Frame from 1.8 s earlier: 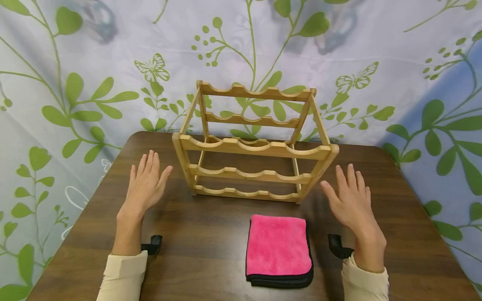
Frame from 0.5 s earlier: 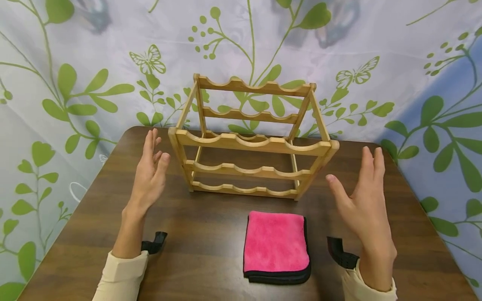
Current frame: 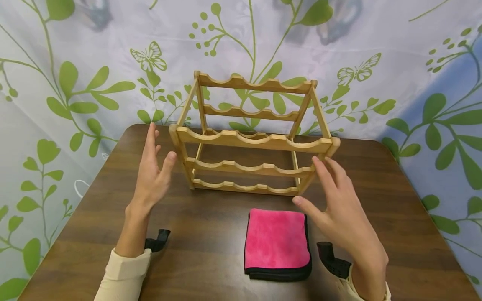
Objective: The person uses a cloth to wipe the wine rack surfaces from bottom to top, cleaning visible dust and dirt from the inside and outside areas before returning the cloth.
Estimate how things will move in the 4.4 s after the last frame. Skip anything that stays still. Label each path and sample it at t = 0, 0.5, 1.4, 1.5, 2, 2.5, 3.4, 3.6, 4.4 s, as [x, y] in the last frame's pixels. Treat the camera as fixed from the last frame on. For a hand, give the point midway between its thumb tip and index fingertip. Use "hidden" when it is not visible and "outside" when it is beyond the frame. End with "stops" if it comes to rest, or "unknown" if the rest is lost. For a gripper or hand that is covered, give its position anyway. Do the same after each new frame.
pink cloth with black trim: [277, 243] [277, 243] [277, 243] [277, 243] [276, 245] [273, 247] [305, 170] [333, 158] [317, 155]
left hand: [166, 136] [170, 137] [184, 132] [184, 131] [185, 134] [185, 134] [182, 131] [174, 130] [192, 152]
right hand: [307, 180] [277, 197] [258, 228] [256, 232] [256, 240] [253, 248] [311, 165] [342, 151] [326, 149]

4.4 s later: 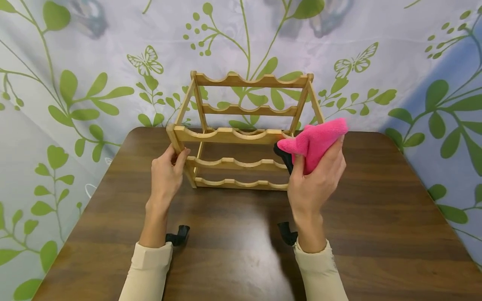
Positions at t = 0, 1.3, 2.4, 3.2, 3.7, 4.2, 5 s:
pink cloth with black trim: [313, 146] [281, 150] [258, 146] [240, 151] [236, 153] [222, 164] [305, 141]
right hand: [322, 140] [290, 144] [262, 151] [245, 153] [240, 155] [229, 166] [316, 139]

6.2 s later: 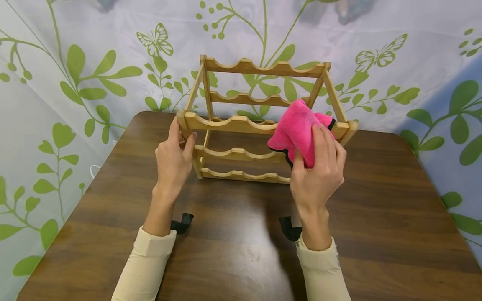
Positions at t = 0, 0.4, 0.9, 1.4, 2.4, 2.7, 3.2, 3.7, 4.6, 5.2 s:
pink cloth with black trim: [300, 132] [305, 138] [294, 139] [280, 134] [274, 130] [266, 129] [215, 135] [216, 137] [237, 144] [263, 146]
right hand: [310, 133] [319, 134] [301, 133] [275, 138] [263, 129] [255, 132] [207, 146] [205, 147] [238, 149] [271, 147]

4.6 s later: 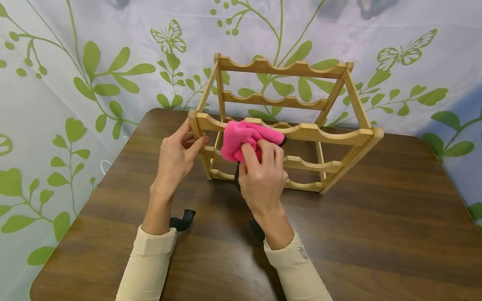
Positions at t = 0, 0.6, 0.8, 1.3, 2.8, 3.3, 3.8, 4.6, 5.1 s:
pink cloth with black trim: [250, 144] [277, 146] [280, 149] [293, 151] [221, 152] [224, 155] [226, 154] [229, 155] [240, 154]
right hand: [250, 149] [286, 148] [293, 149] [310, 152] [226, 156] [221, 157] [226, 155] [229, 156] [243, 155]

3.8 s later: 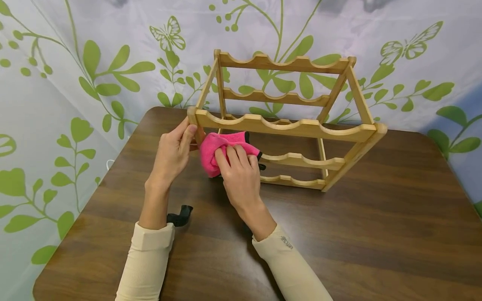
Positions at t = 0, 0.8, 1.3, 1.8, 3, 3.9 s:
pink cloth with black trim: [226, 152] [229, 152] [240, 151] [248, 153] [265, 155] [281, 158]
right hand: [226, 153] [229, 154] [243, 153] [257, 152] [277, 153] [294, 156]

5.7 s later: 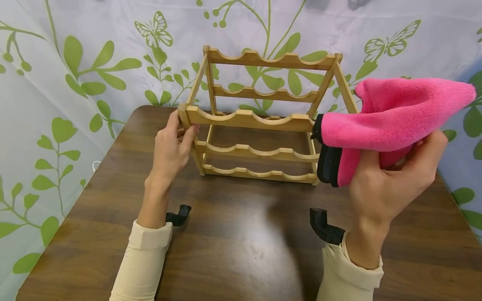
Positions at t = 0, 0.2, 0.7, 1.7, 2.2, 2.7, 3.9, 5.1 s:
pink cloth with black trim: [380, 124] [369, 119] [357, 115] [346, 120] [344, 125] hidden [287, 134] [345, 135]
right hand: [396, 114] [386, 109] [356, 116] [349, 118] [352, 123] unknown

